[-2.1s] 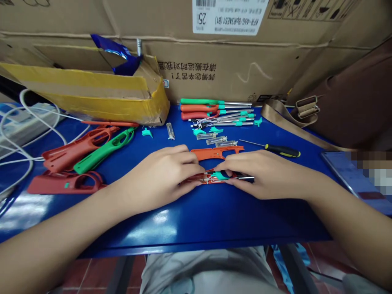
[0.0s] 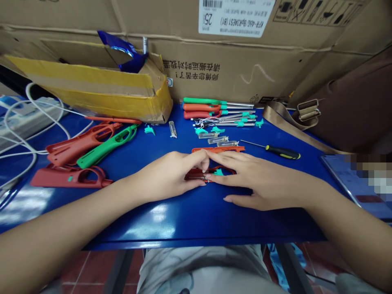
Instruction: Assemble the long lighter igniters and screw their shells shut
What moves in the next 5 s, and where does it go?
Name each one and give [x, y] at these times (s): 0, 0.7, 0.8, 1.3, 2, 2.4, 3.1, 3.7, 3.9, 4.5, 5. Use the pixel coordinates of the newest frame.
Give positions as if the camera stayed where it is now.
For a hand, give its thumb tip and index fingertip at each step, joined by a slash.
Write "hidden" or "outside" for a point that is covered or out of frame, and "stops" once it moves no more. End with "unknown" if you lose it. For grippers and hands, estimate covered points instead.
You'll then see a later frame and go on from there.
red long lighter body with metal tube: [213, 176] [214, 176] [214, 176] [215, 177] [215, 177] [215, 177] [211, 179] [211, 173] [212, 169] [214, 157] [213, 156]
red lighter shell half: [214, 150] [214, 150] [214, 150] [215, 153] [217, 159] [213, 173] [209, 174] [209, 169] [211, 167] [214, 155] [213, 155]
left hand: [202, 182]/[204, 174] [203, 178]/[205, 170] [202, 178]/[207, 171] [203, 162]/[205, 158] [205, 172]/[209, 159] [200, 183]/[206, 173] [198, 183]/[199, 173] [196, 178]/[200, 169] [204, 175]/[202, 169] [201, 165]/[201, 158] [207, 153]/[196, 167]
right hand: [230, 199]/[206, 182] [237, 173]/[220, 157] [235, 177]/[218, 160] [235, 162]/[232, 159] [232, 157]/[227, 141] [225, 183]/[218, 170] [223, 183]/[215, 170] [224, 179]/[215, 167] [223, 173]/[220, 169] [236, 161]/[239, 162] [231, 159]/[226, 145]

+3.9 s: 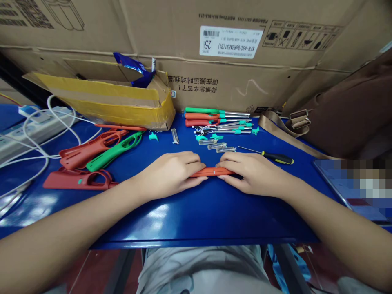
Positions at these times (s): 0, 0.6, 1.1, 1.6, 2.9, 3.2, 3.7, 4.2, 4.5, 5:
red long lighter body with metal tube: [211, 173] [213, 162] [212, 160] [212, 170] [212, 165] [210, 165] [202, 159] [202, 158] [206, 164] [205, 166]
red lighter shell half: [210, 171] [213, 160] [213, 159] [212, 169] [212, 165] [210, 165] [201, 159] [201, 157] [205, 163] [203, 166]
left hand: [204, 178]/[203, 173] [201, 168]/[202, 162] [207, 158]/[197, 170] [213, 181]/[217, 173] [201, 177]/[204, 165] [199, 174]/[202, 165] [194, 163]/[193, 161] [189, 160]/[190, 157] [196, 168]/[198, 163] [209, 175]/[198, 183]
right hand: [222, 176]/[219, 173] [233, 166]/[237, 166] [229, 163]/[224, 151] [227, 174]/[219, 165] [231, 168]/[227, 165] [231, 169]/[241, 171] [234, 167]/[230, 155] [237, 163]/[238, 169] [227, 169]/[223, 165] [229, 166]/[226, 168]

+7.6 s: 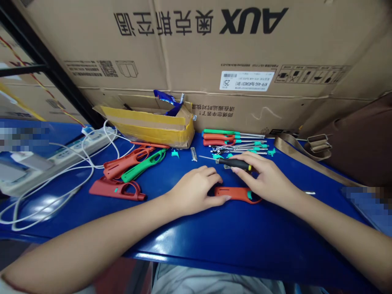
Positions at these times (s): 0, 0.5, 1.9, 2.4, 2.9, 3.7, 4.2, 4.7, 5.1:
red long lighter body with metal tube: [238, 194] [237, 195] [244, 196] [244, 202] [249, 194] [251, 193] [249, 194] [245, 194] [246, 195]
red lighter shell half: [236, 194] [235, 194] [242, 196] [242, 202] [247, 194] [249, 193] [248, 194] [243, 194] [245, 195]
black and yellow screwdriver: [233, 163] [203, 155] [262, 160] [238, 173] [274, 162] [275, 164] [275, 173] [276, 181] [273, 176]
left hand: [229, 199]/[222, 187] [221, 203]/[225, 191] [228, 207]/[227, 196] [231, 216]/[233, 210] [227, 201]/[232, 196] [233, 190]/[233, 191] [230, 196]/[230, 197] [233, 207]/[235, 192] [234, 207]/[239, 191]
right hand: [234, 168]/[228, 162] [203, 159]/[200, 156] [263, 151]/[260, 159] [236, 177]/[233, 170] [281, 150]/[274, 155] [279, 149]/[276, 159] [278, 161]/[274, 166] [273, 183]/[268, 179] [273, 166]/[269, 171]

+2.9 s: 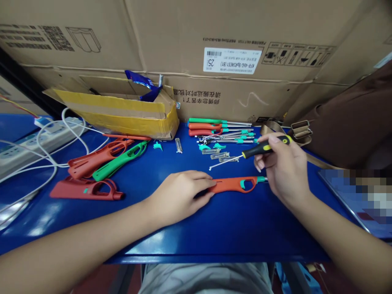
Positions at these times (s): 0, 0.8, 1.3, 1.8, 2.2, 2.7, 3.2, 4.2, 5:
red long lighter body with metal tube: [235, 185] [236, 184] [235, 184] [230, 185] [232, 186] stops
black and yellow screwdriver: [258, 149] [259, 152] [259, 161] [260, 171] [258, 165] [256, 168] [255, 169] [228, 156] [233, 163]
left hand: [212, 193]/[218, 187] [218, 182]/[218, 183] [215, 188]/[216, 189] [219, 198]/[220, 183] [220, 199]/[225, 182] [220, 200]/[223, 183] [221, 201]/[224, 183] [214, 198]/[222, 188] [215, 198]/[223, 187]
right hand: [266, 136]/[259, 142] [265, 135]/[261, 146] [263, 148]/[259, 154] [258, 172]/[253, 168] [258, 154]/[254, 159] [257, 160]/[251, 164] [255, 164]/[250, 165] [219, 171]/[209, 146] [219, 167]/[212, 157]

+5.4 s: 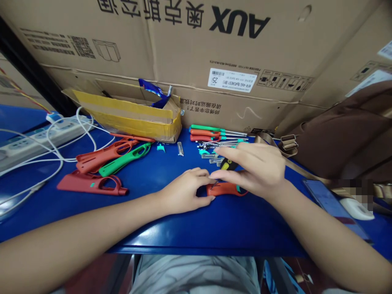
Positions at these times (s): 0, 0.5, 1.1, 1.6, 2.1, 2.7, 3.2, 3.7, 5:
right hand: [217, 168]/[212, 152] [227, 163]/[208, 149] [228, 166]/[207, 148] [221, 171]/[209, 154] [223, 166]/[213, 154] [223, 166]/[213, 146] [226, 169]/[208, 147] [222, 174]/[210, 150] [225, 172]/[214, 159]

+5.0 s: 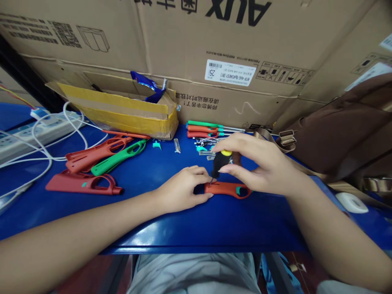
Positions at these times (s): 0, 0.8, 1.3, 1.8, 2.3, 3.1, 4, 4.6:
red long lighter body with metal tube: [227, 189] [223, 187] [216, 185] [195, 130] [207, 127] [206, 131] [205, 136] [205, 136]
red lighter shell half: [226, 189] [222, 187] [214, 184] [193, 130] [206, 126] [205, 131] [204, 136] [204, 136]
black and yellow screwdriver: [222, 160] [230, 153] [279, 124] [262, 127] [259, 131] [258, 134] [275, 140] [256, 157]
left hand: [211, 195]/[217, 187] [206, 196]/[215, 180] [202, 185]/[208, 182] [181, 133]/[185, 127] [198, 126]/[199, 125] [200, 133]/[204, 132] [201, 145]/[200, 145] [125, 183]/[146, 168]
right hand: [223, 169]/[211, 155] [230, 159]/[226, 145] [281, 115]/[278, 119] [260, 128]/[261, 125] [255, 135]/[254, 130] [256, 137]/[252, 132] [279, 125]/[274, 127] [250, 161]/[255, 159]

